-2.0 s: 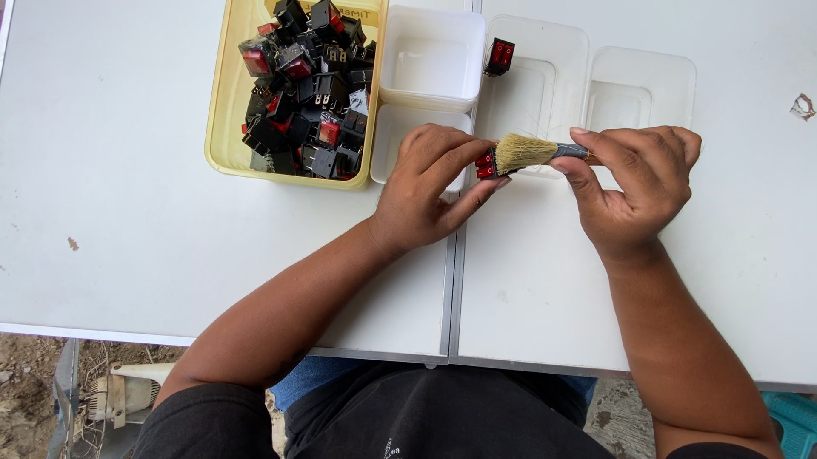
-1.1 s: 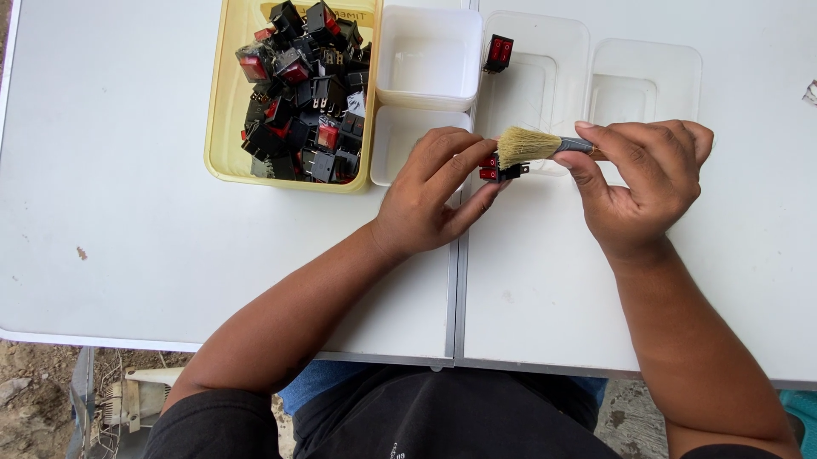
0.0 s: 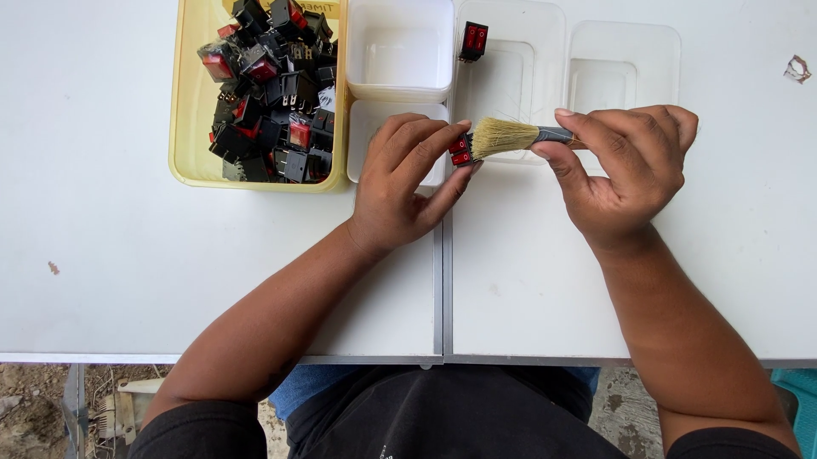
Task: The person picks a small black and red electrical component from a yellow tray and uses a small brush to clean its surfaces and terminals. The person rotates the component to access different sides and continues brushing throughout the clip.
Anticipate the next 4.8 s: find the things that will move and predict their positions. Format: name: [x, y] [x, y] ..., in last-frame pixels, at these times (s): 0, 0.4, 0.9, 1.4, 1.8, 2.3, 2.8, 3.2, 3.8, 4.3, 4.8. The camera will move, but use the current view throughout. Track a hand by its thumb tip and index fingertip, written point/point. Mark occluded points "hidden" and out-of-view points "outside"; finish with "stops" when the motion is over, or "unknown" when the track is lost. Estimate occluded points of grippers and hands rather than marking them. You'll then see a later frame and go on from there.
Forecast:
black and red rocker switch: [462, 150] [473, 143] [464, 151] [477, 139] [471, 137] [474, 150] [469, 152] [472, 154] [475, 150] [469, 152] [469, 137]
small wooden-handled paintbrush: [537, 134] [517, 159] [542, 135] [512, 156] [511, 153] [575, 104] [567, 116] [577, 110] [572, 109] [543, 128] [579, 102]
left hand: [469, 161]/[464, 124] [461, 159]/[462, 125] [467, 159]/[463, 125] [468, 159]/[464, 130] [461, 158]/[457, 124] [468, 161]/[463, 130] [464, 160]/[474, 128] [478, 179]/[463, 147] [470, 175]/[452, 163] [467, 155]/[471, 130] [470, 152]/[458, 108]
right hand: [540, 142]/[564, 118] [517, 170]/[539, 136] [541, 145]/[568, 118] [516, 162]/[544, 130] [513, 162]/[538, 132] [573, 115]/[600, 90] [567, 128]/[586, 102] [574, 118]/[592, 96] [570, 119]/[589, 96] [542, 135]/[571, 109] [568, 111]/[596, 91]

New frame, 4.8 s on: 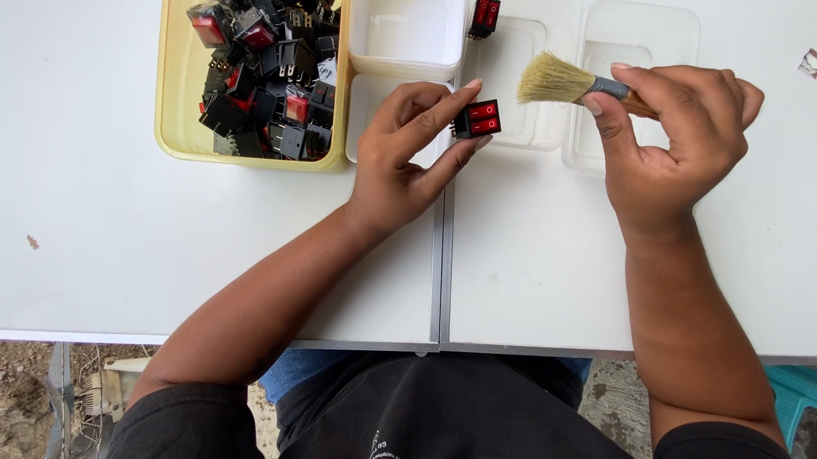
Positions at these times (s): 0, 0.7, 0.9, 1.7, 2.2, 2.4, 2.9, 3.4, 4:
black and red rocker switch: [477, 119] [477, 126] [478, 123] [469, 109] [480, 115] [462, 108] [467, 100] [463, 108] [461, 98]
small wooden-handled paintbrush: [595, 85] [549, 144] [598, 76] [575, 91] [562, 105] [526, 120] [517, 123] [555, 103] [531, 116]
left hand: [477, 135]/[469, 87] [469, 131]/[480, 97] [482, 145]/[473, 105] [462, 120]/[469, 77] [475, 131]/[476, 92] [467, 127]/[472, 83] [460, 120]/[428, 114] [471, 129]/[453, 92] [456, 116]/[448, 77]
right hand: [583, 95]/[614, 75] [548, 149]/[571, 115] [590, 84]/[622, 69] [567, 110]/[599, 84] [550, 120]/[577, 96] [538, 114]/[523, 119] [558, 111]/[512, 122] [588, 93]/[564, 94] [550, 109]/[529, 111]

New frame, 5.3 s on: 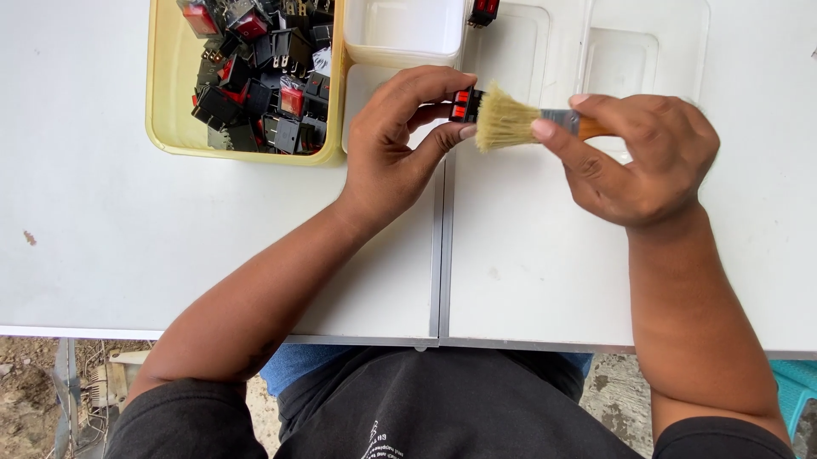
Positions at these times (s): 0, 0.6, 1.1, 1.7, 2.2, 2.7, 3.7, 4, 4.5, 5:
black and red rocker switch: [467, 106] [466, 90] [450, 82] [472, 104] [472, 98] [480, 113] [484, 122] [484, 122] [484, 125] [487, 133]
small wooden-handled paintbrush: [543, 122] [533, 129] [526, 124] [525, 128] [590, 92] [560, 109] [560, 106] [590, 96] [607, 105] [591, 98]
left hand: [470, 122]/[468, 84] [472, 121]/[437, 57] [458, 113]/[437, 58] [479, 135]/[471, 82] [465, 116]/[468, 67] [470, 125]/[476, 84] [475, 131]/[485, 96] [476, 132]/[485, 97] [475, 130]/[486, 95] [476, 143]/[488, 107]
right hand: [565, 116]/[537, 121] [551, 118]/[533, 124] [546, 116]/[522, 125] [550, 111]/[518, 130] [584, 103]/[590, 75] [556, 122]/[554, 92] [555, 112]/[562, 83] [576, 106]/[590, 70] [593, 119]/[603, 79] [574, 112]/[593, 65]

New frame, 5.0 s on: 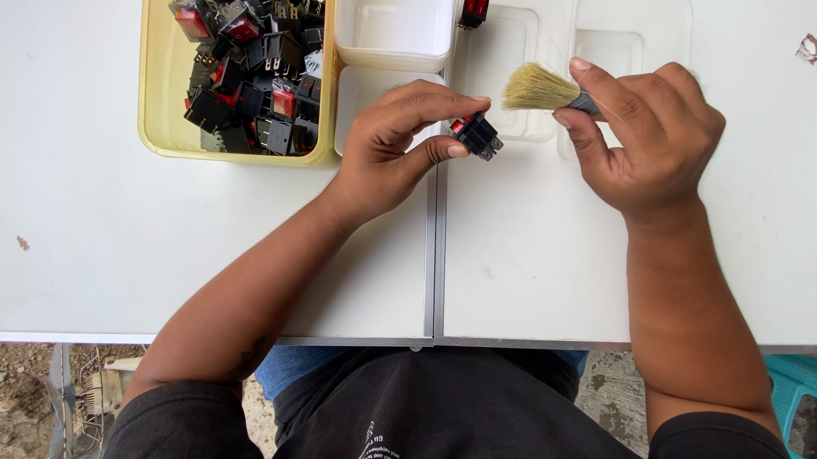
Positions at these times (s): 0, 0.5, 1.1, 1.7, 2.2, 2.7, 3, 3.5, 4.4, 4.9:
black and red rocker switch: [476, 134] [471, 129] [472, 118] [455, 116] [460, 114] [459, 106] [449, 91] [450, 95] [444, 89] [437, 80]
small wooden-handled paintbrush: [577, 98] [521, 137] [580, 94] [527, 117] [574, 101] [562, 106] [547, 119] [500, 134] [511, 132] [532, 128]
left hand: [466, 143]/[476, 108] [462, 139]/[472, 100] [464, 130]/[467, 92] [467, 130]/[461, 92] [459, 127]/[457, 93] [451, 117]/[448, 83] [448, 112]/[440, 58] [452, 118]/[436, 79] [443, 109]/[445, 67] [439, 103]/[436, 56]
right hand: [561, 112]/[579, 66] [519, 145]/[529, 106] [562, 111]/[577, 67] [527, 112]/[534, 102] [546, 119]/[565, 78] [550, 114]/[562, 72] [534, 126]/[548, 89] [503, 135]/[503, 118] [500, 133]/[507, 110] [522, 130]/[534, 99]

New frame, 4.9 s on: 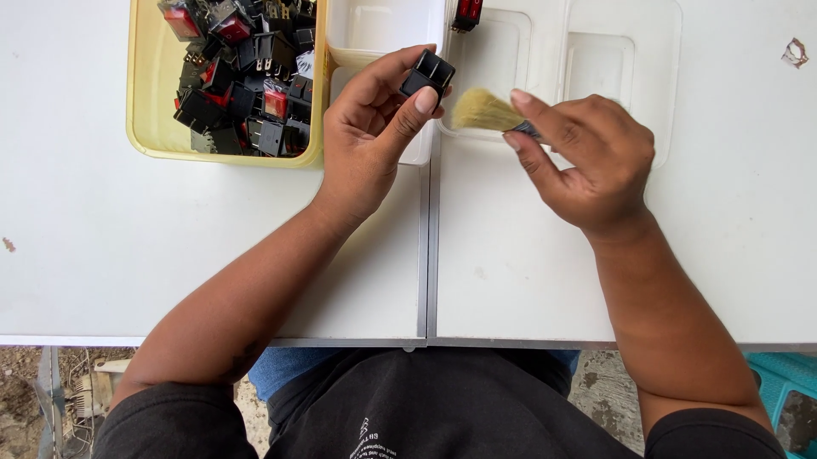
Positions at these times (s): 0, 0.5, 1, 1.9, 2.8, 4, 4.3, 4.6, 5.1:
black and red rocker switch: [428, 77] [433, 86] [441, 93] [439, 91] [445, 97] [436, 94] [442, 97] [441, 99] [460, 127]
small wooden-handled paintbrush: [522, 125] [506, 126] [500, 128] [536, 104] [560, 93] [508, 122] [486, 150] [595, 79] [533, 109]
left hand: [430, 100]/[426, 53] [440, 112]/[429, 60] [443, 113]/[435, 64] [445, 114]/[436, 68] [451, 120]/[441, 73] [442, 114]/[432, 67] [447, 119]/[440, 72] [450, 120]/[439, 76] [451, 131]/[452, 104]
right hand: [513, 128]/[524, 97] [506, 125]/[513, 98] [499, 132]/[508, 101] [528, 116]/[546, 81] [546, 106]/[563, 74] [506, 129]/[524, 99] [484, 149]/[497, 124] [573, 97]/[599, 61] [518, 119]/[545, 91]

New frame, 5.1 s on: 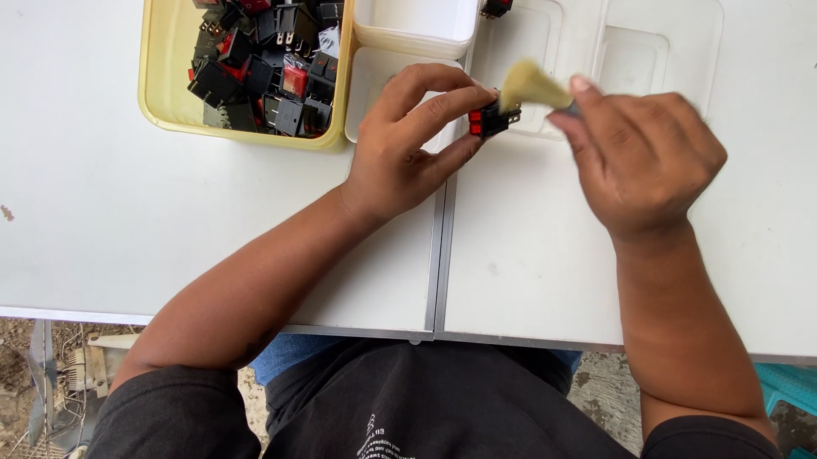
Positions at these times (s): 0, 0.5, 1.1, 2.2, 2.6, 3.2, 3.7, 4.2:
black and red rocker switch: [492, 117] [483, 104] [475, 101] [478, 99] [482, 105] [483, 107] [487, 112] [497, 131]
small wooden-handled paintbrush: [568, 103] [607, 87] [522, 163] [548, 146] [566, 145] [635, 66] [663, 54] [584, 137]
left hand: [480, 122]/[486, 93] [472, 112]/[473, 82] [461, 102]/[471, 105] [471, 101]/[467, 118] [475, 109]/[472, 120] [473, 106]/[473, 120] [477, 108]/[478, 119] [471, 118]/[506, 103]
right hand: [551, 113]/[583, 85] [576, 106]/[608, 74] [526, 172]/[527, 140] [540, 156]/[554, 121] [557, 153]/[571, 119] [609, 82]/[629, 63] [654, 56]/[664, 48] [579, 143]/[582, 117]

